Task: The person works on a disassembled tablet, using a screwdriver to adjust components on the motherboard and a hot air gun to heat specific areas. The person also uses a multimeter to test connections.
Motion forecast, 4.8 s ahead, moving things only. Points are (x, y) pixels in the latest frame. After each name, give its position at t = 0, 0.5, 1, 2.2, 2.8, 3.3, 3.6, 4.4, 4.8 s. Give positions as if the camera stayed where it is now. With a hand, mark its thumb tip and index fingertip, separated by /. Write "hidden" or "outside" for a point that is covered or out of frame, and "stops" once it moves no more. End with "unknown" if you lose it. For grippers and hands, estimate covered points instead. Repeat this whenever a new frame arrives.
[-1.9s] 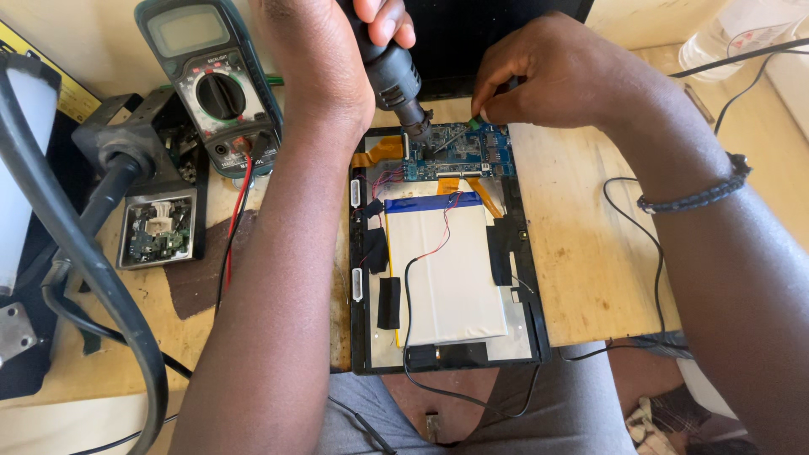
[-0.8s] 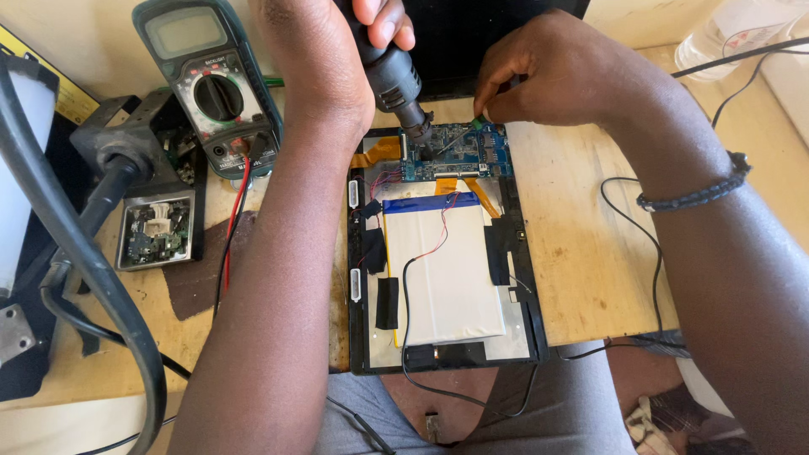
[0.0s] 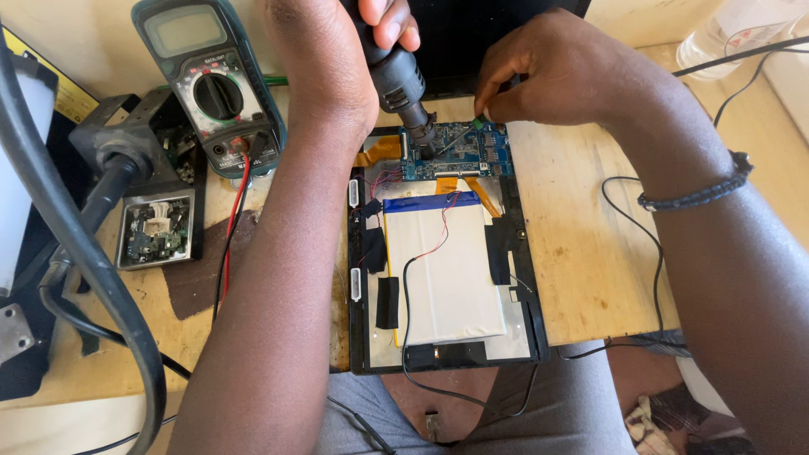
black hot air gun: (397, 77) (391, 73) (390, 72) (387, 71) (387, 70) (381, 69) (367, 64) stops
small green-handled screwdriver: (478, 123) (486, 101) (488, 106) (476, 121) (470, 126) (470, 125) (462, 123) (456, 126) (455, 125)
left hand: outside outside outside/(350, 5) outside outside outside outside outside outside/(328, 3)
right hand: (493, 111)/(482, 103) (499, 94)/(489, 81) (500, 101)/(495, 87) (486, 114)/(481, 103) (481, 120)/(477, 109) (482, 118)/(478, 109) (475, 119)/(471, 111) (467, 121)/(466, 112) (466, 122)/(465, 113)

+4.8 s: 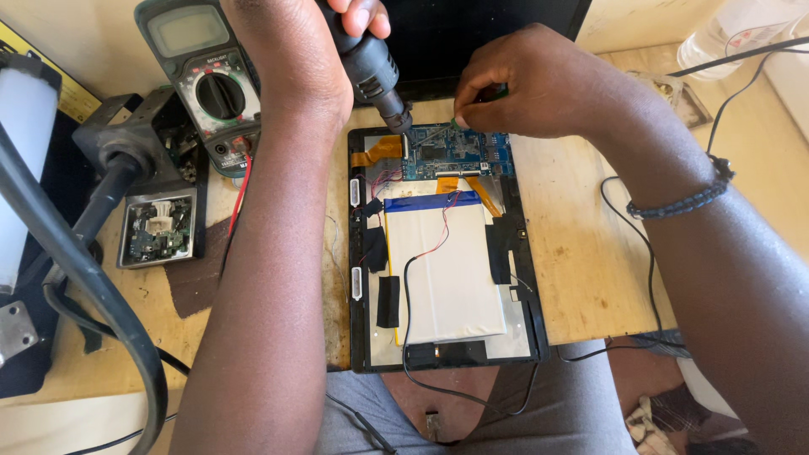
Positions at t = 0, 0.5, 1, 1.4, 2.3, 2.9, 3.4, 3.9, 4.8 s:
left hand: outside/(328, 1) outside outside/(337, 1) outside outside/(328, 0) outside outside/(349, 2) stops

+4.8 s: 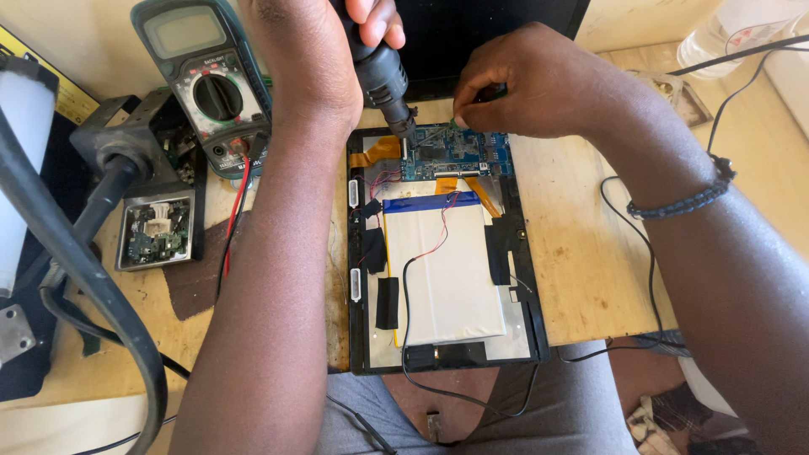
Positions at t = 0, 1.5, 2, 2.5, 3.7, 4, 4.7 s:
black hot air gun: (380, 73) (379, 72) (381, 74) (380, 72) (398, 64) stops
small green-handled screwdriver: (454, 124) (455, 124) (455, 124) (456, 123) (484, 108) stops
right hand: (465, 119)/(464, 110) (464, 119)/(465, 110) (466, 119)/(465, 110) (467, 120)/(466, 109) (493, 103)/(491, 92) stops

